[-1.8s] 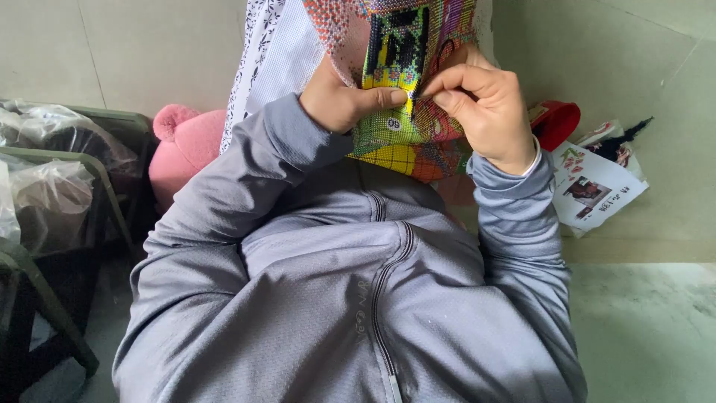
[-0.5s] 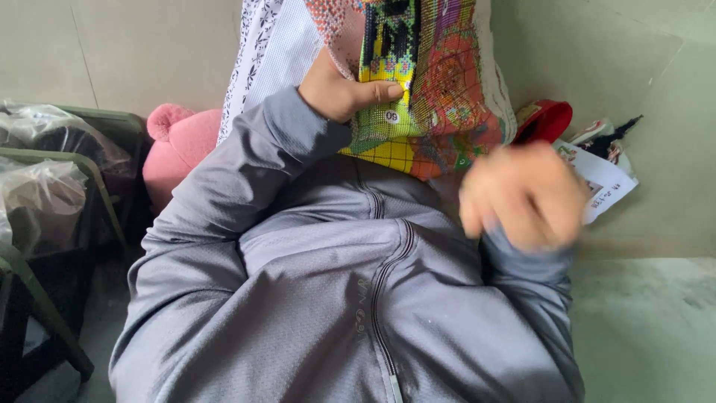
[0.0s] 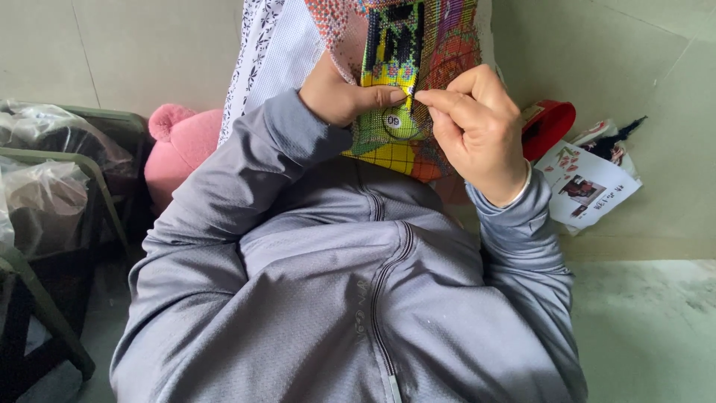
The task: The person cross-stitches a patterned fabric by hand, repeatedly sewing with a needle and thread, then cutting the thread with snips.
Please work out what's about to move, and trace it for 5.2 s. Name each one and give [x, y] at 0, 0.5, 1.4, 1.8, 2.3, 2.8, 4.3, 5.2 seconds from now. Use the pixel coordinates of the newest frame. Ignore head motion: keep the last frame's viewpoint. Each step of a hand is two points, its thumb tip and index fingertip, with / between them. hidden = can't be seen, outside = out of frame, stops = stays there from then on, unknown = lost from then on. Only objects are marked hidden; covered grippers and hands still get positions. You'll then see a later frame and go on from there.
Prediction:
needle with dark thread: [413, 95] [413, 96] [415, 99] [399, 100] [500, 86] [414, 98] [417, 100] [573, 62]
right hand: [435, 106]/[421, 96] [439, 107]/[425, 97] [426, 99]/[427, 95] [416, 101]/[404, 95] [553, 90]/[560, 94] [438, 108]/[424, 96] [428, 100]/[428, 96] [642, 84]/[647, 74]

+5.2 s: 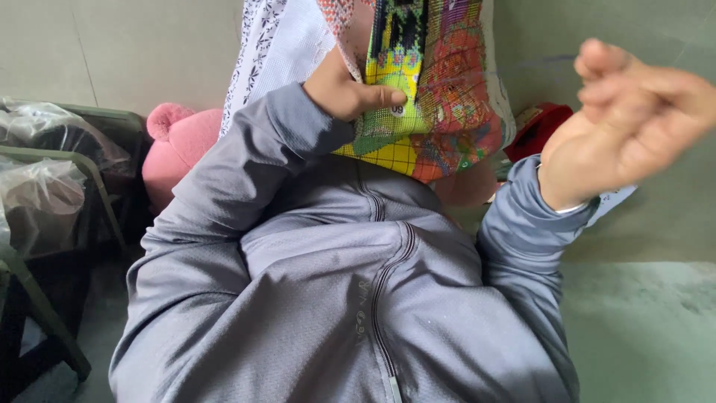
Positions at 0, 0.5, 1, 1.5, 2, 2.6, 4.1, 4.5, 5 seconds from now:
needle with dark thread: [580, 62] [422, 85] [422, 89] [425, 89] [422, 92] [402, 91] [418, 103] [420, 92] [423, 95]
right hand: [650, 85]/[655, 75] [441, 94]/[430, 83] [444, 98]/[429, 91] [442, 88]/[434, 88] [437, 87]/[431, 88] [417, 92]/[408, 85] [432, 107]/[426, 105] [441, 103]/[429, 93] [438, 97]/[434, 94]

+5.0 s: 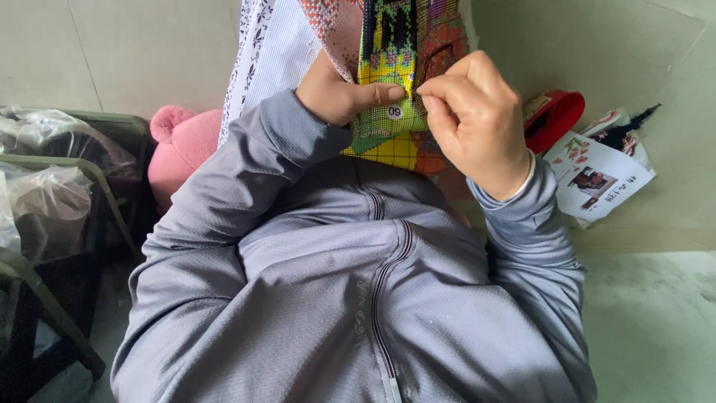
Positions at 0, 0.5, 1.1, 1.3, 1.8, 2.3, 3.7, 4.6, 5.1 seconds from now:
needle with dark thread: [415, 92] [417, 94] [403, 91] [397, 98] [459, 222] [412, 96] [410, 100] [443, 197] [412, 100]
right hand: [430, 93]/[425, 91] [434, 90]/[424, 93] [414, 98]/[408, 85] [406, 99]/[403, 99] [492, 215]/[505, 222] [432, 103]/[420, 93] [421, 102]/[422, 94] [460, 164]/[455, 165] [436, 108]/[421, 99]

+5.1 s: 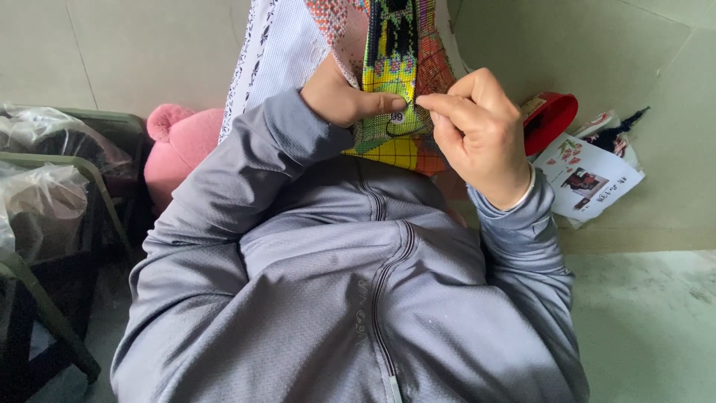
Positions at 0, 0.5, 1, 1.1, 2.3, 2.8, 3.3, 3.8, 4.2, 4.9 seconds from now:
needle with dark thread: [414, 102] [417, 103] [417, 107] [417, 107] [451, 219] [413, 104] [413, 104] [417, 107] [416, 110] [398, 107]
right hand: [438, 110]/[423, 101] [433, 104]/[429, 102] [435, 104]/[425, 106] [434, 105]/[426, 106] [477, 207]/[485, 231] [435, 112]/[423, 102] [440, 115]/[425, 105] [438, 103]/[425, 104] [435, 105]/[426, 106] [403, 109]/[401, 110]

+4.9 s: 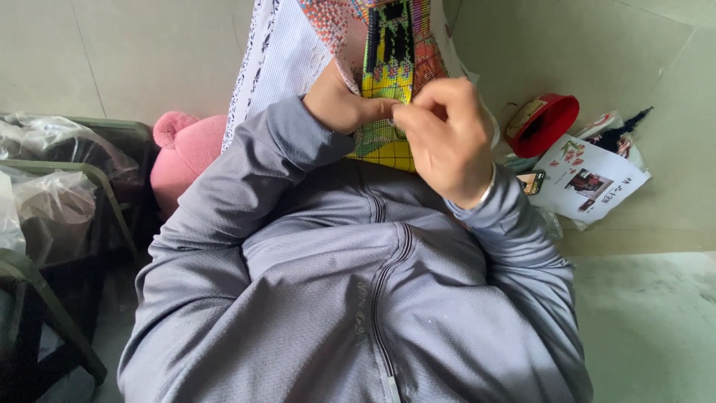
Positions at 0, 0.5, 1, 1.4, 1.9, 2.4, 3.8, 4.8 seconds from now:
needle with dark thread: [395, 109] [435, 191] [410, 108] stops
right hand: [400, 110]/[397, 112] [453, 161]/[446, 155] [436, 117]/[422, 109] [430, 108]/[423, 110] [432, 107]/[422, 111] [418, 113]/[421, 107] [432, 111]/[418, 100] [431, 105]/[419, 106]

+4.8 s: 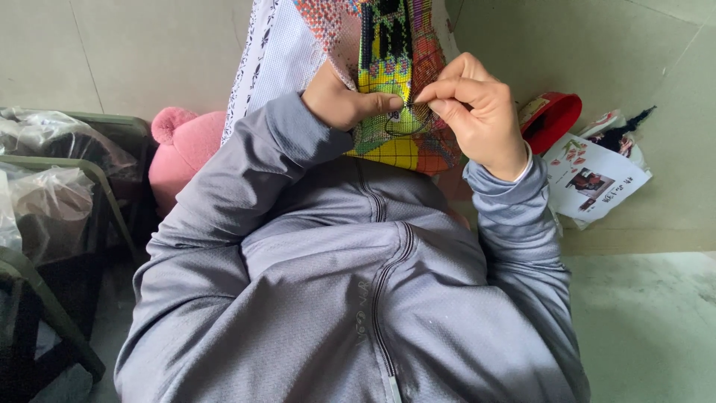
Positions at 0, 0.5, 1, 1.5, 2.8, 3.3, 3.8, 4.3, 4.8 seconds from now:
needle with dark thread: [413, 103] [411, 105] [431, 125] [422, 103] [414, 101] [411, 101] [466, 128] [419, 101] [413, 93]
left hand: [396, 105]/[401, 75] [397, 106]/[401, 74] [394, 101]/[397, 70] [393, 99]/[399, 65] [394, 103]/[398, 72] [397, 103]/[401, 70] stops
right hand: [433, 102]/[420, 103] [423, 103]/[420, 100] [467, 118]/[481, 113] [438, 106]/[432, 102] [431, 99]/[420, 99] [421, 101]/[425, 95] [600, 154]/[566, 120] [436, 106]/[430, 100] [437, 104]/[423, 93]

